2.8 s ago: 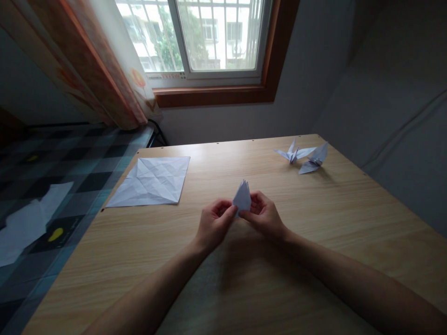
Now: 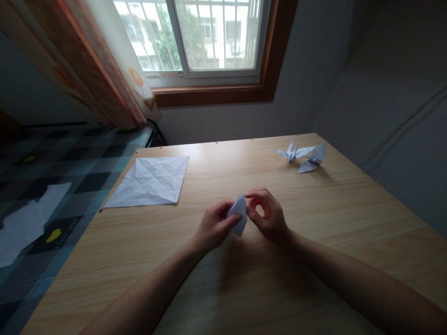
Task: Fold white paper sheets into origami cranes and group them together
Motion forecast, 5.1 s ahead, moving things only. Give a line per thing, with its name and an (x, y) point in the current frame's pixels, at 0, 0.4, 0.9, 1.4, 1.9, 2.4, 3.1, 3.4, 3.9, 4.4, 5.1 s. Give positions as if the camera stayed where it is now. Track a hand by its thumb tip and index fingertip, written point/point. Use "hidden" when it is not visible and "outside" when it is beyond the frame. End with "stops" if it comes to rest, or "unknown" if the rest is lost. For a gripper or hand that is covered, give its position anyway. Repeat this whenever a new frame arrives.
left hand: (242, 216)/(243, 208) (242, 216)/(243, 209) (243, 219)/(240, 212) (240, 213)/(233, 213) (239, 212)/(235, 209) (240, 212)/(238, 213) (242, 212)/(234, 217) (239, 209)/(236, 212) (237, 204)/(234, 214) (236, 206)/(234, 214) (235, 208)/(233, 211)
right hand: (248, 207)/(246, 199) (247, 207)/(243, 200) (246, 206)/(246, 205) (248, 204)/(249, 207) (246, 207)/(246, 210) (244, 210)/(244, 213) (240, 209)/(243, 212) (243, 204)/(248, 211) (246, 201)/(246, 213) stops

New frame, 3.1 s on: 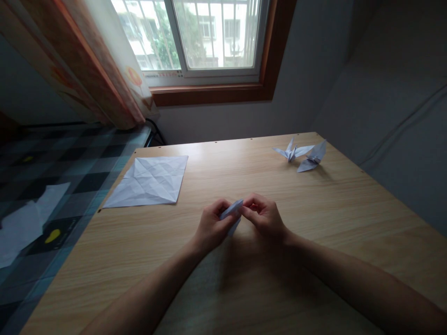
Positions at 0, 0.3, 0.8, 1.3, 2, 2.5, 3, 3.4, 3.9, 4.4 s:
white origami crane: (233, 211) (236, 215) (234, 218) (234, 220) (235, 219) (238, 210) (238, 214) (241, 214) (237, 222) (236, 206)
left hand: (241, 211)/(233, 216) (238, 208)/(235, 211) (236, 204)/(234, 214) (235, 205)/(234, 214) (234, 208)/(232, 210) (243, 217)/(231, 220) (234, 208)/(230, 217) (234, 215)/(231, 221) (234, 216)/(229, 230) (218, 197)/(218, 205)
right hand: (239, 208)/(243, 211) (242, 204)/(247, 210) (245, 200)/(246, 212) (245, 209)/(244, 213) (241, 211)/(242, 211) (242, 208)/(246, 212) (243, 207)/(248, 211) (242, 214)/(243, 222) (237, 224)/(241, 233) (253, 202)/(254, 207)

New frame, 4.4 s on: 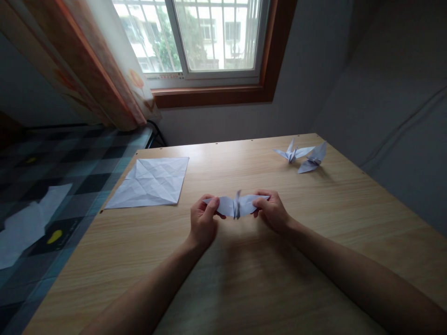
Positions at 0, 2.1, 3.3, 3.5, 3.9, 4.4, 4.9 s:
white origami crane: (237, 207) hidden (300, 167) stops
creased white paper sheet: (152, 181) (152, 181) (151, 181) (151, 181) (149, 182) (147, 182) (193, 175)
left hand: (219, 198)/(219, 206) (210, 190)/(209, 198) (167, 202)/(164, 187) (171, 203)/(164, 188) (178, 201)/(169, 203) (169, 190)/(164, 192) (216, 202)/(215, 205)

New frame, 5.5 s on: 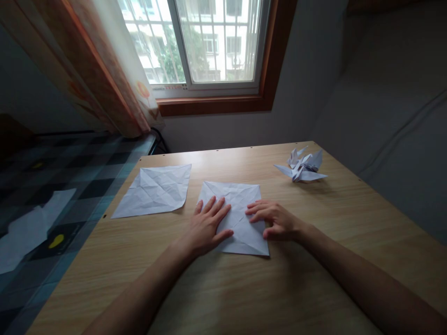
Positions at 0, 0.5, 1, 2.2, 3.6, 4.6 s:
creased white paper sheet: (234, 215) (243, 220) (241, 222) (243, 222) (244, 221) (242, 202)
left hand: (232, 231)/(231, 207) (250, 248)/(236, 208) (229, 233)/(217, 200) (223, 224)/(214, 193) (214, 226)/(224, 224) (212, 213)/(204, 228)
right hand: (261, 243)/(248, 225) (238, 239)/(236, 202) (259, 223)/(259, 191) (261, 211)/(259, 185) (274, 227)/(264, 212) (268, 202)/(277, 214)

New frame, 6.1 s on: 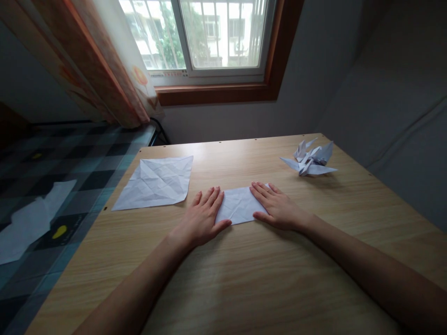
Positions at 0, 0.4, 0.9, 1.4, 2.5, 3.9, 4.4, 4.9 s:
creased white paper sheet: (241, 205) (243, 204) (230, 205) (229, 205) (227, 201) (224, 183) (226, 191) (230, 198)
left hand: (230, 221)/(224, 194) (227, 220)/(224, 194) (238, 233)/(235, 217) (236, 229)/(230, 224) (230, 221)/(226, 224) (220, 201)/(218, 208) (217, 192)/(209, 190) (233, 222)/(236, 217)
right hand: (253, 215)/(249, 189) (263, 220)/(258, 192) (252, 244)/(249, 208) (253, 238)/(252, 224) (254, 218)/(254, 217) (253, 210)/(263, 183) (257, 211)/(243, 210) (257, 213)/(249, 214)

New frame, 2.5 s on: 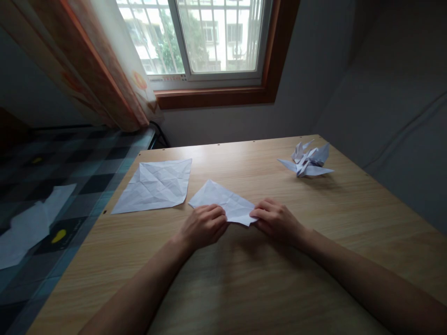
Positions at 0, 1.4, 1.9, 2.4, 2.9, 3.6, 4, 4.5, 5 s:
creased white paper sheet: (226, 203) (222, 185) (224, 193) (228, 200) (228, 201) (227, 201) (227, 201) (226, 193) (231, 198)
left hand: (229, 223)/(225, 226) (218, 203)/(216, 210) (216, 194)/(207, 192) (231, 223)/(235, 219) (230, 214)/(224, 218) (237, 230)/(237, 204) (233, 222)/(234, 206) (218, 208)/(219, 212) (223, 200)/(208, 182)
right hand: (252, 220)/(252, 219) (251, 211)/(260, 185) (255, 213)/(241, 211) (255, 215)/(248, 216) (253, 203)/(251, 195) (259, 218)/(251, 212) (268, 221)/(265, 219) (273, 197)/(269, 182) (259, 217)/(241, 213)

